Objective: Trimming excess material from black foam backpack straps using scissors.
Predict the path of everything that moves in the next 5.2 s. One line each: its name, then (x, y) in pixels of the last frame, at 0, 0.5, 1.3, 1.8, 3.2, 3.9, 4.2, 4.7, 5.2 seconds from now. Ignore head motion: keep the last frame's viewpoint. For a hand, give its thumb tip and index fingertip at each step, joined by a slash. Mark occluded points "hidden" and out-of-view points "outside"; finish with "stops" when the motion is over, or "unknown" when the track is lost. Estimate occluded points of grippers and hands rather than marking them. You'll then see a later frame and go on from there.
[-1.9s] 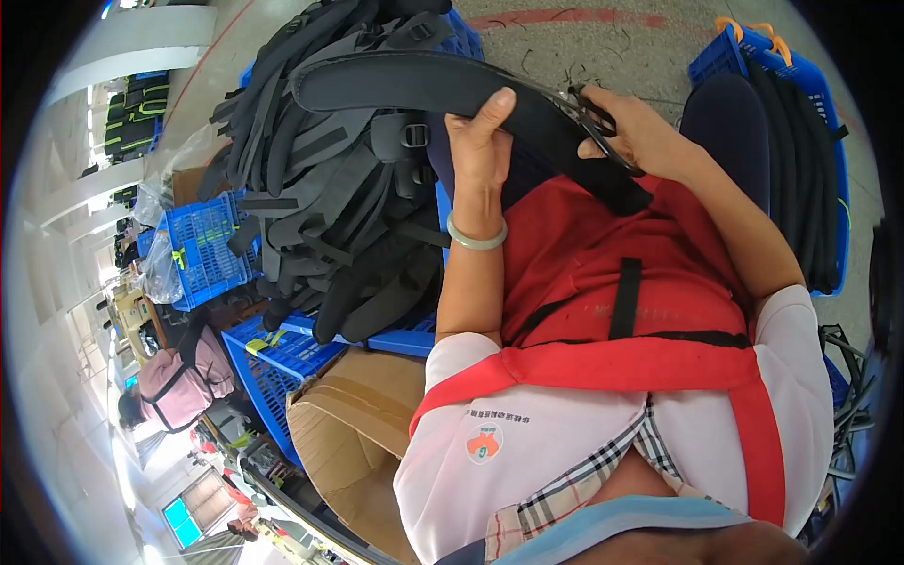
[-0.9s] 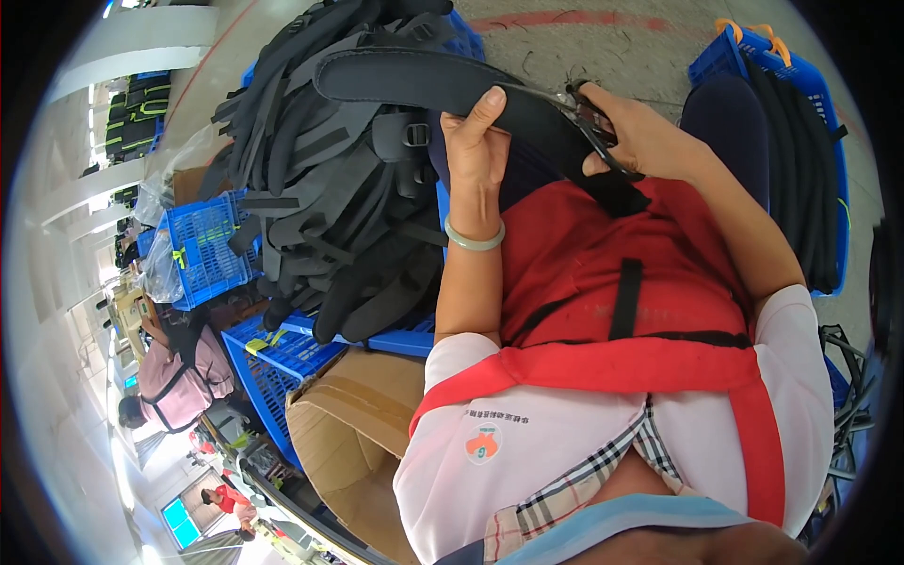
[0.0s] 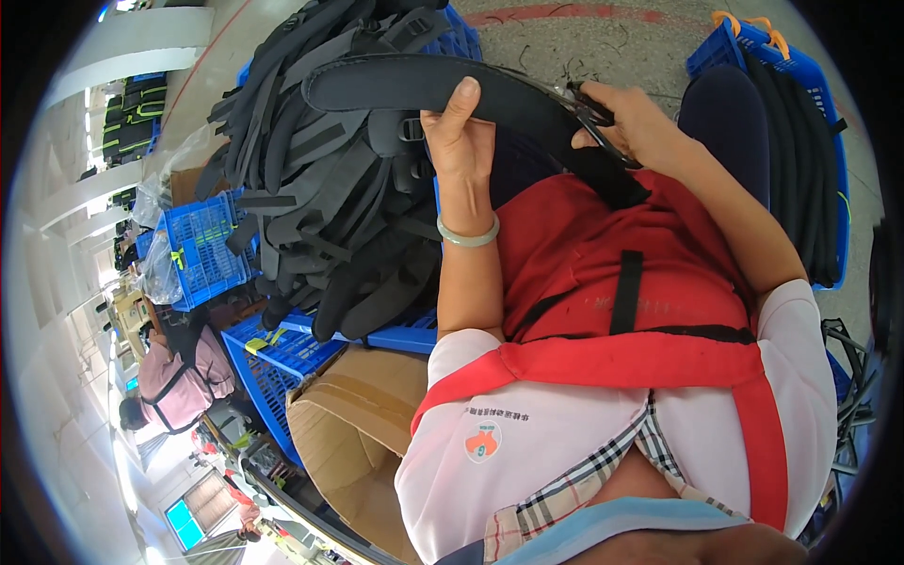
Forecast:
metal scissors with black handles: (576, 106) (576, 103) (580, 98) (581, 99) (560, 29) (591, 17) outside (637, 39) (578, 69)
black foam backpack strap: (494, 96) (502, 94) (501, 90) (504, 90) (518, 29) (543, 11) outside (567, 88) (563, 139)
left hand: (474, 85)/(454, 69) (503, 91)/(485, 77) (512, 94)/(496, 76) (511, 94)/(496, 79) (511, 36)/(476, 7) (480, 19)/(464, 4) outside (548, 93)/(547, 76) (554, 119)/(549, 101)
right hand: (573, 141)/(591, 118) (580, 147)/(584, 99) (592, 148)/(592, 99) (583, 150)/(590, 104) (557, 59)/(570, 32) (583, 35)/(593, 10) outside (621, 82)/(625, 71) (563, 109)/(574, 101)

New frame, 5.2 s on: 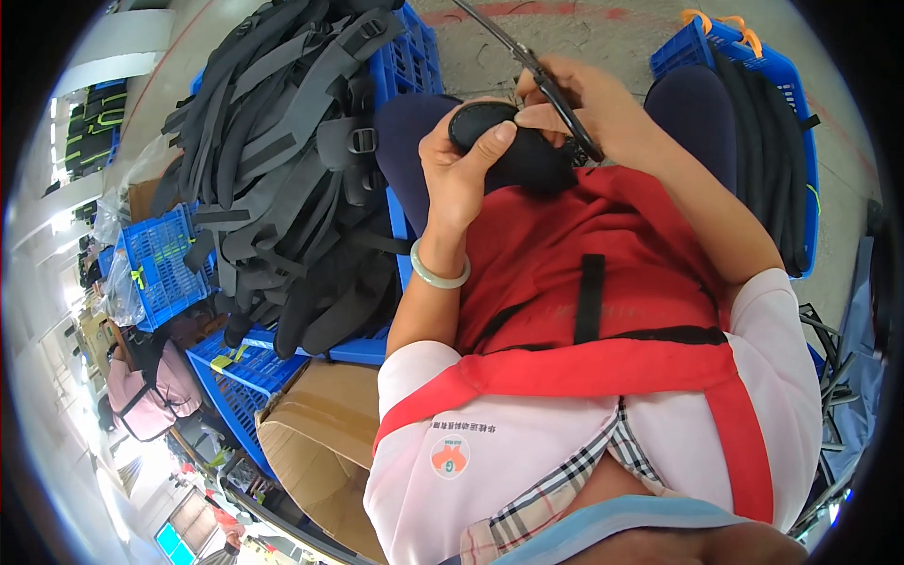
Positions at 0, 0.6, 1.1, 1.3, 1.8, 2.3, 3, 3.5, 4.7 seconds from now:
metal scissors with black handles: (538, 73) (556, 147) (561, 150) (572, 148) (600, 142) (638, 143) (689, 156) (712, 157) (626, 95)
black foam backpack strap: (520, 148) (506, 155) (506, 156) (517, 157) (539, 158) (566, 168) (604, 181) (636, 186) (432, 84)
left hand: (511, 127)/(505, 108) (471, 124)/(467, 115) (476, 124)/(470, 115) (493, 124)/(486, 116) (527, 124)/(524, 117) (578, 142)/(577, 131) (625, 171)/(628, 156) (659, 192)/(664, 177) (555, 103)/(547, 83)
right hand: (520, 117)/(532, 107) (562, 210)/(570, 151) (557, 200)/(576, 166) (570, 192)/(591, 159) (600, 188)/(617, 161) (637, 192)/(655, 162) (687, 210)/(705, 167) (725, 208)/(731, 160) (603, 149)/(604, 137)

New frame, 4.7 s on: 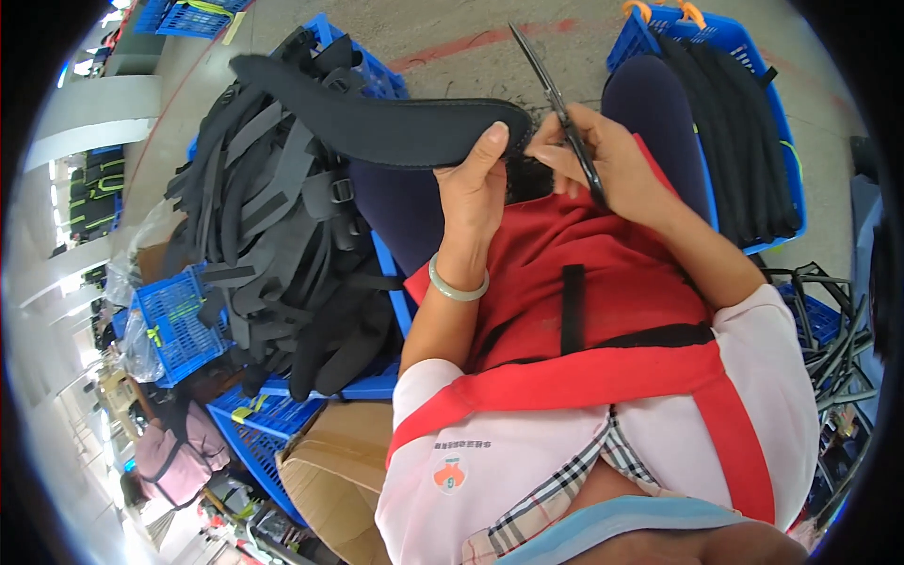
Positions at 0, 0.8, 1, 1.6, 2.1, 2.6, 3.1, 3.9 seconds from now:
metal scissors with black handles: (555, 102) (555, 157) (551, 160) (561, 158) (542, 160) (530, 166) (535, 166) (527, 165)
black foam backpack strap: (384, 133) (374, 148) (375, 150) (374, 148) (393, 136) (386, 136) (392, 138) (401, 139)
left hand: (491, 126)/(483, 110) (481, 149)/(463, 131) (479, 153)/(461, 134) (494, 161)/(477, 154) (457, 161)/(448, 139) (477, 170)/(461, 148) (479, 167)/(461, 149) (464, 162)/(450, 148)
right hand: (543, 158)/(546, 146) (562, 213)/(573, 173) (561, 213)/(575, 177) (567, 208)/(584, 173) (551, 203)/(572, 173) (559, 233)/(552, 169) (542, 214)/(555, 182) (538, 196)/(539, 162)

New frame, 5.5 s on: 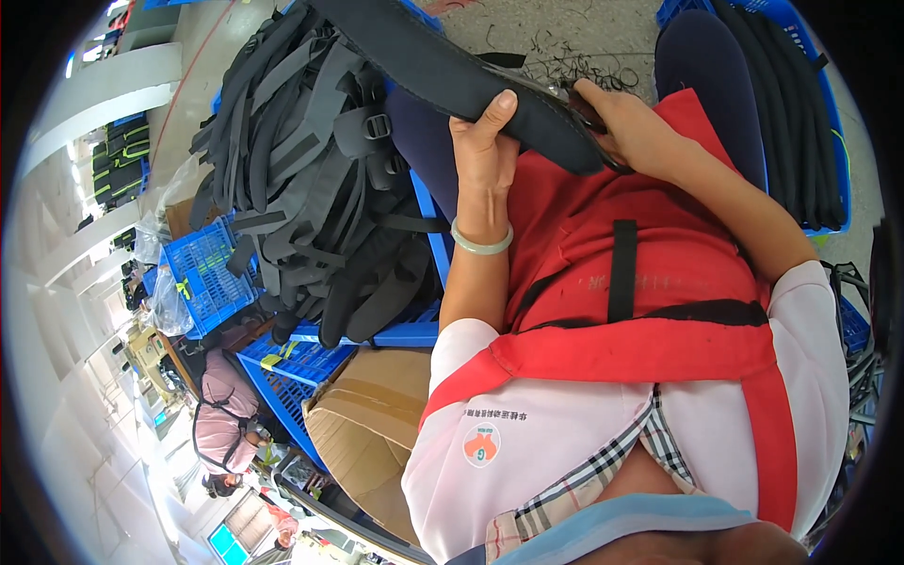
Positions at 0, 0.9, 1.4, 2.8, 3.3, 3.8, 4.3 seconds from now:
black foam backpack strap: (445, 73) (456, 78) (462, 76) (487, 104) (499, 110) (507, 110) (507, 115)
left hand: (514, 94)/(497, 80) (518, 101)/(504, 86) (519, 98)/(505, 82) (498, 111)/(484, 91) stops

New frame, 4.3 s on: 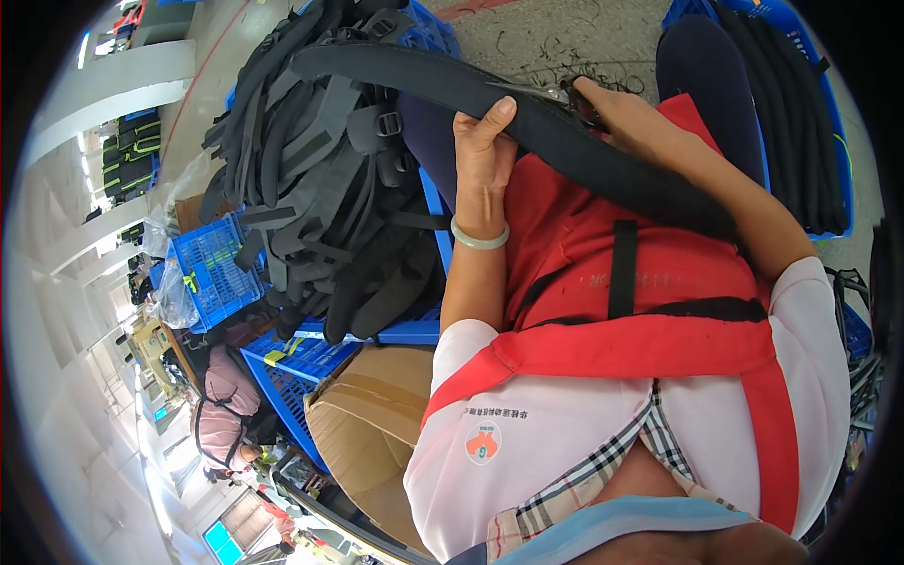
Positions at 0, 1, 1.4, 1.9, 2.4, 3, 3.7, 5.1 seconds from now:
metal scissors with black handles: (566, 97) (828, 104) (783, 93) (816, 114) (810, 114) (699, 40) (665, 49) (546, 83)
black foam backpack strap: (516, 113) (796, 61) (777, 87) (791, 108) (796, 111) hidden hidden hidden
black foam backpack strap: (336, 105) (336, 105) (336, 105) (336, 105) (336, 105) (336, 105) (324, 82) (462, 62)
left hand: (510, 103)/(503, 88) (543, 96)/(551, 81) (548, 110)/(551, 97) (568, 130)/(570, 118) (585, 130)/(589, 123) (444, 117)/(441, 106) (333, 121)/(342, 110) (470, 78)/(445, 38)

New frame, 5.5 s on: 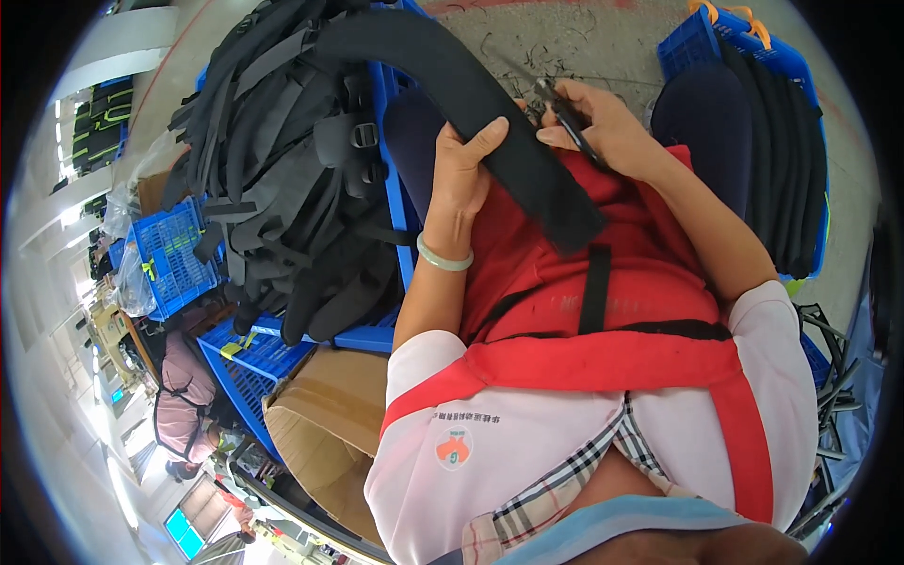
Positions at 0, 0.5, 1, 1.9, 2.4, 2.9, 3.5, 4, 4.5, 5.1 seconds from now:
metal scissors with black handles: (551, 97) (550, 102) (542, 122) (538, 136) (543, 129) (538, 120) (538, 110) (544, 117) (546, 118) (608, 54)
black foam backpack strap: (459, 85) (439, 95) (402, 115) (432, 117) (432, 118) (435, 115) (440, 108) (448, 109) (458, 109) (469, 67)
left hand: (503, 120)/(506, 98) (496, 127)/(495, 108) (414, 97)/(400, 84) (447, 113)/(424, 96) (472, 117)/(456, 100) (465, 108)/(443, 91) (476, 109)/(457, 89) (477, 107)/(456, 84) (477, 104)/(459, 82) (489, 150)/(476, 131)
right hand: (543, 140)/(553, 122) (539, 156)/(545, 137) (545, 168)/(560, 134) (537, 178)/(551, 133) (537, 172)/(555, 131) (528, 161)/(552, 118) (544, 167)/(556, 110) (544, 168)/(556, 117) (537, 160)/(560, 135) (578, 95)/(582, 80)

